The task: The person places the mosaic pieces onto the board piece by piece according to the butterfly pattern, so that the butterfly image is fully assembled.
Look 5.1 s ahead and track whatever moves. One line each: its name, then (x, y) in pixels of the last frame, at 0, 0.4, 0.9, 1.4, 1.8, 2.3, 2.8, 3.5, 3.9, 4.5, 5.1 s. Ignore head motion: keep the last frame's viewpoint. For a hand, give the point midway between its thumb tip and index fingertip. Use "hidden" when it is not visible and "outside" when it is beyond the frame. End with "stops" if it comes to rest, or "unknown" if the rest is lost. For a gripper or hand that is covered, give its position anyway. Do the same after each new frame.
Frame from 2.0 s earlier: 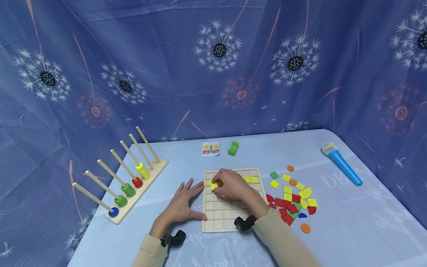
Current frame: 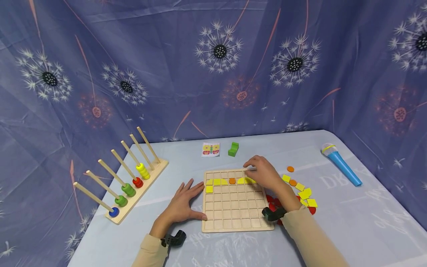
orange round tile: (290, 169) (290, 169) (290, 169) (291, 169) (290, 169) (277, 167) (261, 171) (242, 177) (233, 182) (219, 188) (217, 190)
right hand: (246, 171) (271, 164) (289, 165) (290, 170) (290, 170) (276, 169) (260, 173) (240, 179) (230, 184) (218, 191) (216, 193)

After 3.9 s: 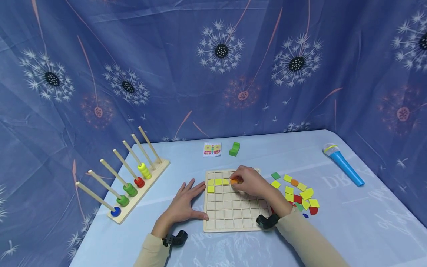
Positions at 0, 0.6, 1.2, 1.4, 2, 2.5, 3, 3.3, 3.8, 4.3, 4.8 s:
orange round tile: (234, 182) (221, 188) stops
yellow square tile: (276, 184) (276, 184) (276, 184) (276, 184) (276, 184) (276, 184) (276, 184) (273, 183) (261, 180) (245, 182) (234, 186)
right hand: (232, 184) (219, 191) (217, 193) (220, 192) (241, 186) (266, 184) (275, 187) (273, 186) (259, 183) (244, 185) (233, 188)

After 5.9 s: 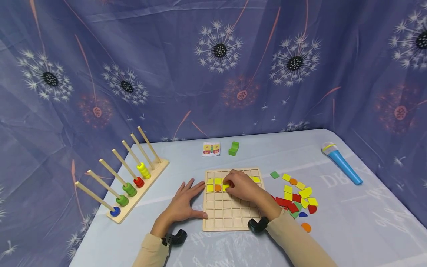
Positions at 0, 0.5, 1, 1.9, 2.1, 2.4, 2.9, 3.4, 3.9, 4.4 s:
green square tile: (274, 174) (274, 174) (274, 174) (273, 174) (268, 174) (259, 176) (245, 182) (235, 187) stops
right hand: (225, 189) (236, 185) (262, 178) (274, 176) (269, 176) (258, 178) (245, 183) (234, 187) (234, 188) (251, 182)

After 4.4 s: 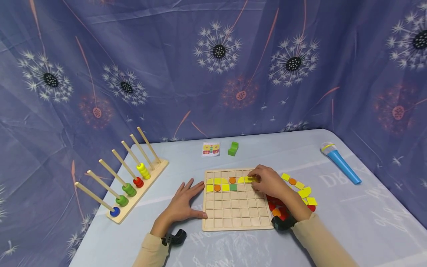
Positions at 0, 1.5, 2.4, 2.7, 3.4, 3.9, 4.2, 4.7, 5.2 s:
yellow square tile: (286, 177) (281, 177) (256, 181) (250, 183) (240, 187) stops
right hand: (251, 182) (280, 179) (255, 183) (249, 186) (239, 189) (243, 187) (251, 185) (275, 178) (290, 180)

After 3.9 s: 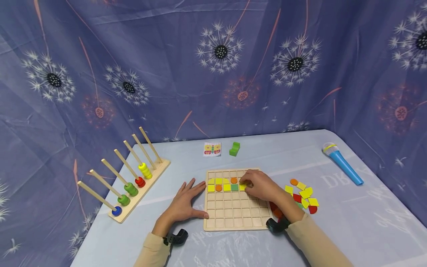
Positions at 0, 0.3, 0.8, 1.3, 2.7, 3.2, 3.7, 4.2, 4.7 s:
orange round tile: (294, 182) (294, 182) (294, 181) (294, 181) (280, 176) (267, 176) (254, 181) (251, 186) (251, 187)
right hand: (244, 187) (253, 185) (276, 178) (292, 181) (278, 177) (264, 177) (251, 182) (248, 188) (257, 183)

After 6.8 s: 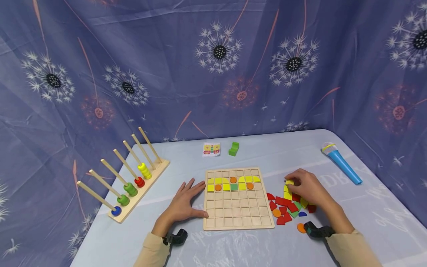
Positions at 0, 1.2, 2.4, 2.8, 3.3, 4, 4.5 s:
yellow square tile: (290, 182) (258, 183) stops
yellow quarter-circle tile: (308, 190) (308, 190) (308, 190) hidden hidden hidden (328, 199)
right hand: (288, 184) (256, 186) (257, 188) (270, 187) (283, 192) (307, 202) (327, 204)

